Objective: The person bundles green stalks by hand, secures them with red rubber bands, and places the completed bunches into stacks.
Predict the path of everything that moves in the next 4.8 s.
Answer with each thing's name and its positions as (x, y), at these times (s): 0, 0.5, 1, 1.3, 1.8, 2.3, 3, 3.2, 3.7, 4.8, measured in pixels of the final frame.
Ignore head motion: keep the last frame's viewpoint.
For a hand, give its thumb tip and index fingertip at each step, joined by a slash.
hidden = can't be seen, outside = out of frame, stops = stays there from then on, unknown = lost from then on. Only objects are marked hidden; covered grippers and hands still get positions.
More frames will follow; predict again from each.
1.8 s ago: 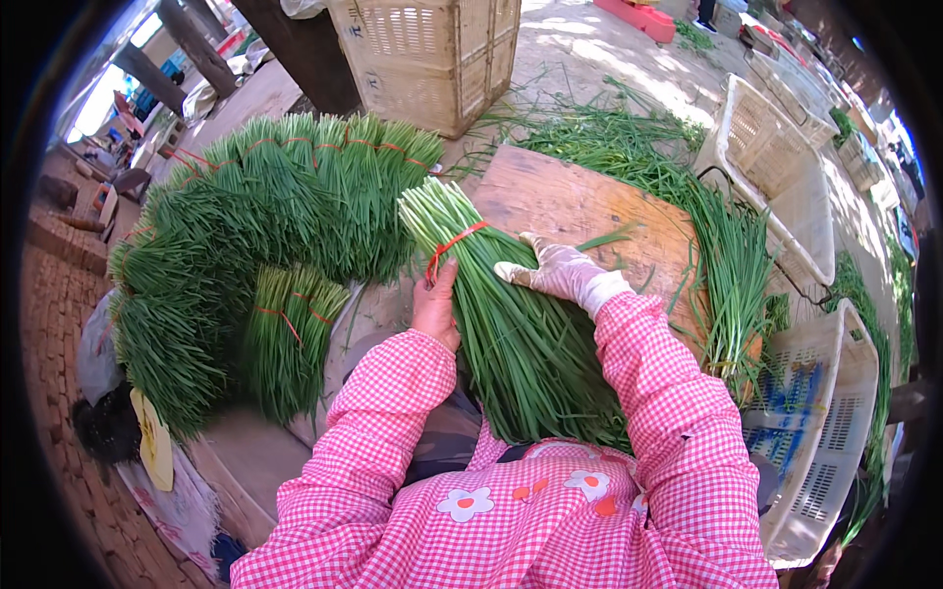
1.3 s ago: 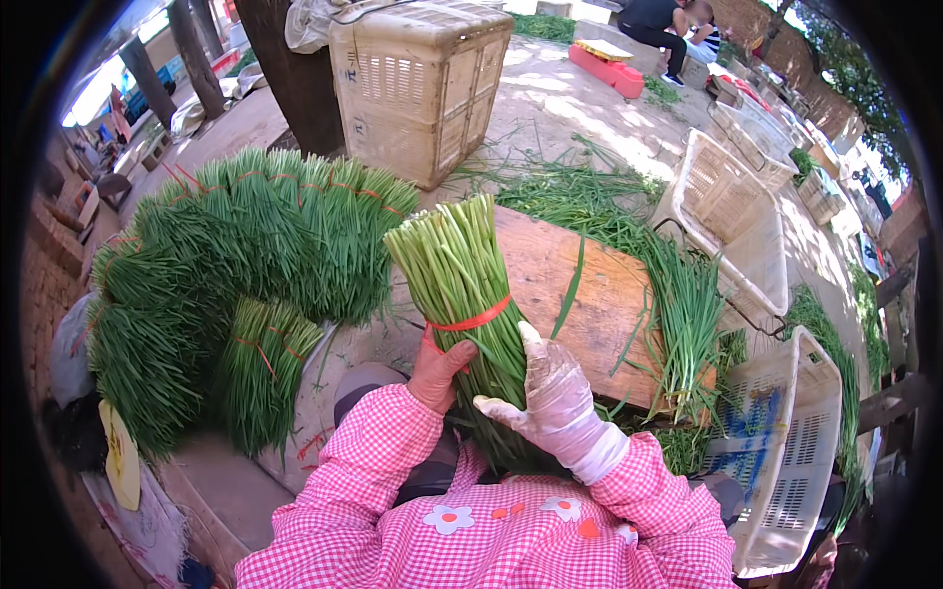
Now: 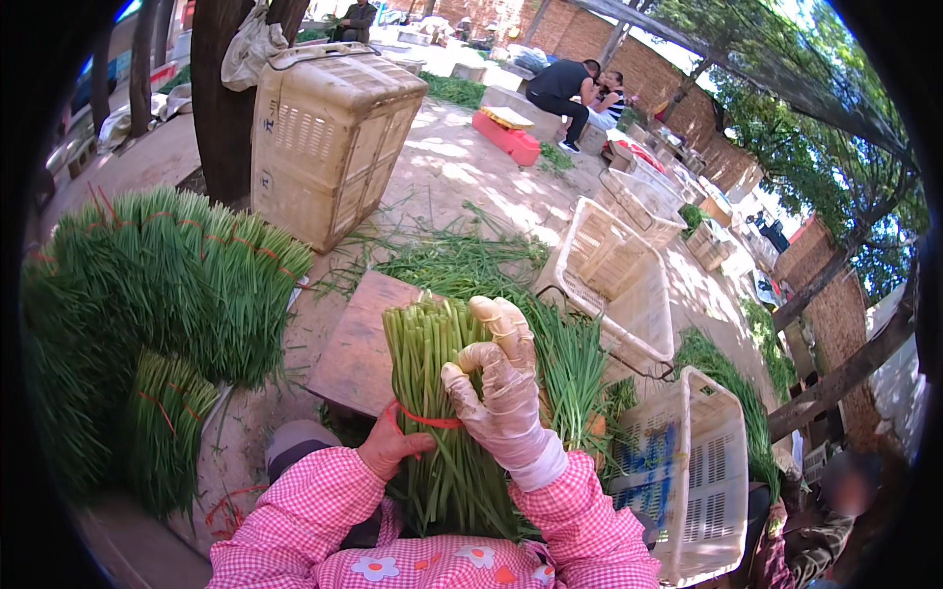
bunch of green chives tied with a red band: (445, 434) (437, 435) (480, 387) (431, 356) (381, 318) (379, 324) (387, 328) (392, 330) hidden hidden
left hand: (436, 440)/(440, 388) (419, 441)/(428, 392) (340, 380)/(401, 297) (421, 392)/(433, 343) (302, 297)/(322, 291) (299, 296)/(321, 292) (318, 292)/(338, 288) (320, 295)/(340, 290) unknown
right hand: (453, 368)/(467, 362) (453, 391)/(490, 323) (475, 487)/(511, 412) (467, 446)/(496, 356) (550, 422)/(552, 405) (511, 409)/(513, 391) (486, 389)/(504, 362) (466, 381)/(464, 385) (573, 449)/(561, 450) (521, 417)/(523, 414)

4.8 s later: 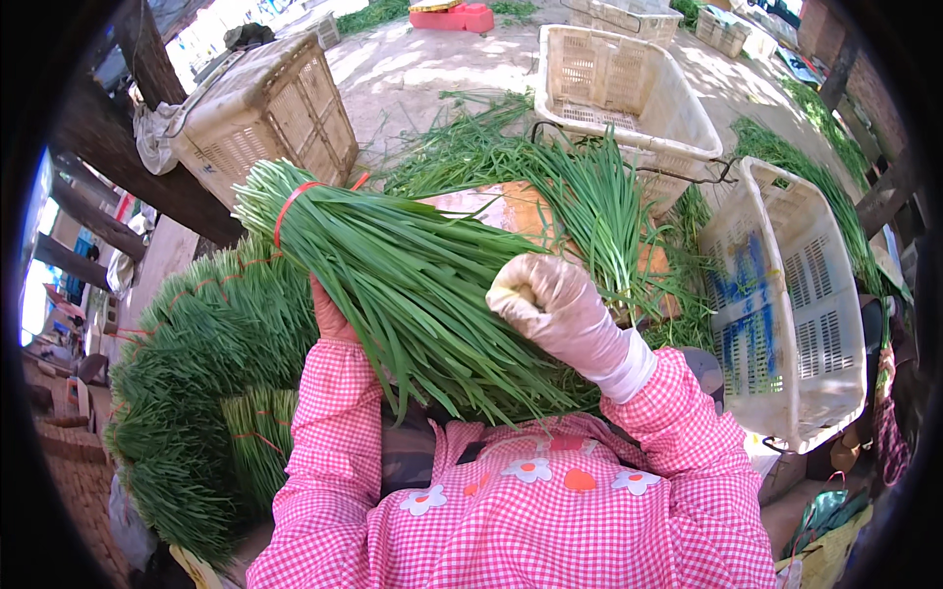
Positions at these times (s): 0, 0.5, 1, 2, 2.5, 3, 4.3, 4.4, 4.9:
right hand: (499, 300)/(505, 295) (523, 333)/(530, 278) (594, 217)/(585, 223) (516, 270)/(524, 265) (549, 271)/(537, 257) (452, 363)/(455, 361) (433, 396)/(441, 390) (442, 429)/(445, 426) (512, 252)/(506, 255)

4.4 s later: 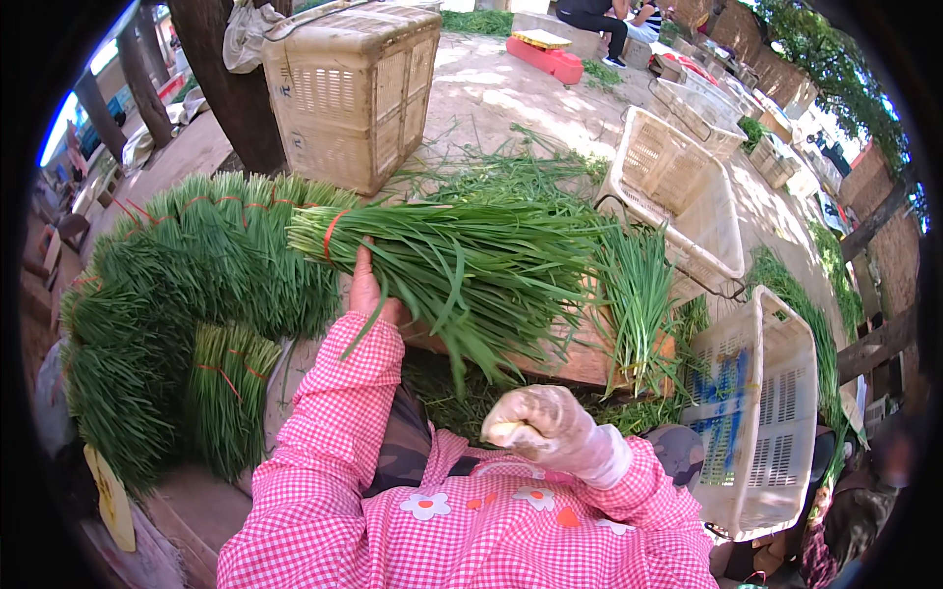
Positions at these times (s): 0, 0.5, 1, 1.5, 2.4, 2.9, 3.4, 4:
bunch of green chives tied with a red band: (449, 262) (445, 269) (437, 271) (439, 266) (429, 256) (418, 245) stops
left hand: (367, 235)/(389, 229) (367, 237)/(390, 235) (368, 236)/(387, 235) (362, 238)/(381, 235) (346, 237)/(370, 234) (332, 238)/(357, 234) (336, 241)/(361, 237) (334, 247)/(357, 240)
right hand: (500, 431)/(501, 428) (596, 299)/(587, 300) (526, 283)/(530, 283) (538, 277)/(550, 261) (589, 279)/(588, 290) (442, 441)/(451, 440) (493, 318)/(501, 294) (476, 322)/(513, 275)

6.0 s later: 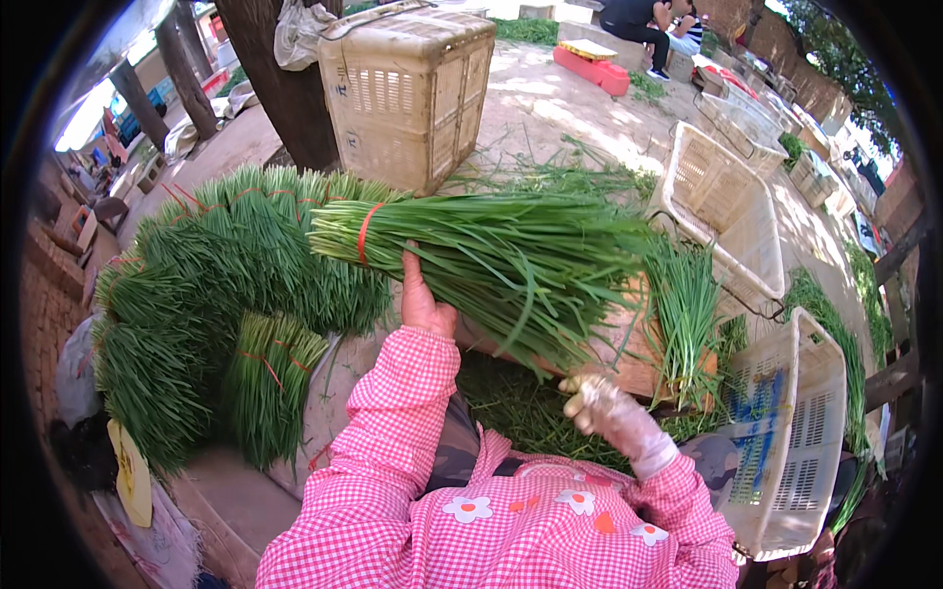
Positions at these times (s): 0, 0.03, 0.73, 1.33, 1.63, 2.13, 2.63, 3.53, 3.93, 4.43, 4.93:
bunch of green chives tied with a red band: (479, 258) (479, 254) (593, 270) (575, 283) (586, 311) (580, 310) (583, 309) (571, 301) stops
left hand: (407, 246)/(424, 235) (408, 246)/(421, 232) (533, 344)/(594, 335) (561, 317)/(555, 292) (554, 326)/(550, 302) (556, 331)/(550, 309) (555, 336)/(547, 310) (526, 317)/(524, 298) stops
right hand: (599, 376)/(575, 381) (592, 389)/(558, 394) (640, 319)/(600, 301) (587, 362)/(585, 321) (633, 328)/(628, 314) (711, 312)/(731, 286) (701, 297)/(700, 289) (746, 283)/(750, 268) (714, 308)/(719, 307) (734, 308)/(739, 304) (776, 304)/(768, 306)

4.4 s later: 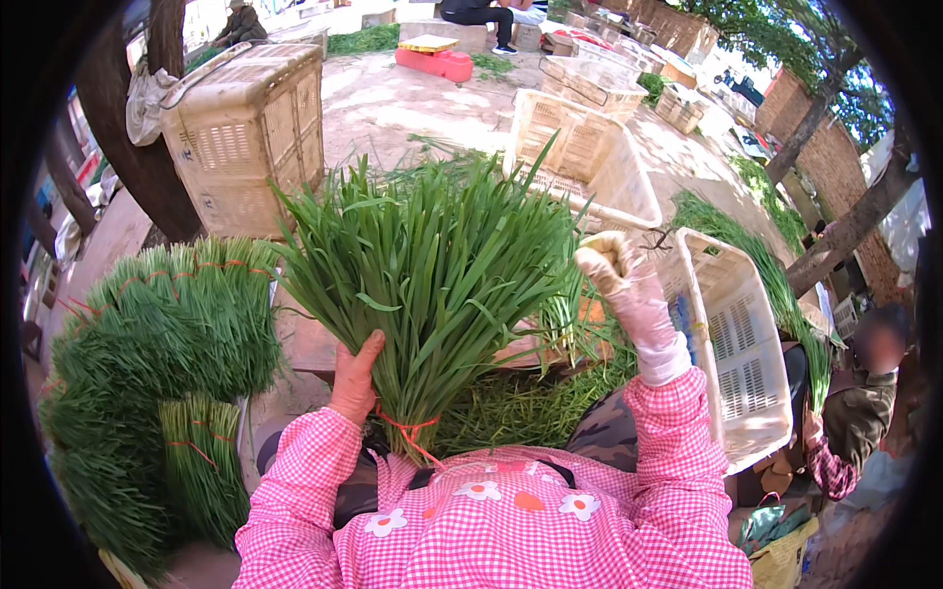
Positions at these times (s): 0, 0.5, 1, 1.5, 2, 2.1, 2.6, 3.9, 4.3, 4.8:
bunch of green chives tied with a red band: (423, 302) (418, 298) (428, 307) (426, 306) (429, 314) (433, 311) (436, 317) (357, 305) (356, 303) (340, 295)
left hand: (378, 334)/(376, 314) (377, 330)/(377, 313) (381, 329)/(386, 316) (374, 327)/(380, 314) (388, 339)/(391, 324) (393, 339)/(394, 324) (393, 341)/(395, 325) (305, 326)/(321, 308) (284, 324)/(307, 304) (276, 317)/(299, 295)
right hand: (582, 258)/(590, 251) (633, 238)/(624, 243) (498, 282)/(500, 269) (522, 288)/(514, 287) (518, 263)/(529, 218) (498, 275)/(512, 227) (491, 262)/(497, 256) (514, 293)/(531, 210) (511, 229)/(502, 206) (495, 362)/(488, 292)

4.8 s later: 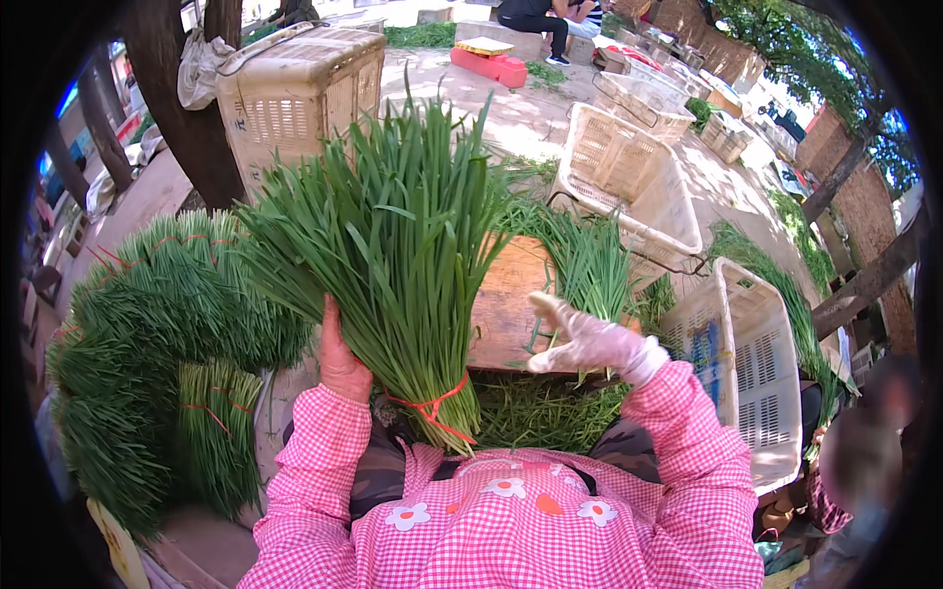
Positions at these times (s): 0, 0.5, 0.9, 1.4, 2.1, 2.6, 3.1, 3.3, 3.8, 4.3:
bunch of green chives tied with a red band: (398, 280) (470, 167) (455, 184) (397, 292) (460, 288) (487, 276) (411, 292) (416, 299) (474, 236) (442, 273)
left hand: (330, 292)/(355, 274) (407, 154)/(415, 126) (433, 223)/(419, 195) (351, 252)/(391, 236) (394, 233)/(426, 237) (396, 328)/(436, 310) (361, 301)/(423, 294) (378, 312)/(426, 304) (429, 290)/(429, 221) (337, 307)/(322, 272)
right hand: (542, 364)/(541, 295) (510, 198)/(508, 173) (479, 231)/(477, 205) (432, 185)/(442, 157) (524, 313)/(482, 307) (529, 287)/(493, 289) (503, 283)/(471, 274) (458, 311)/(445, 290) (556, 233)/(530, 230) (588, 244)/(597, 224)

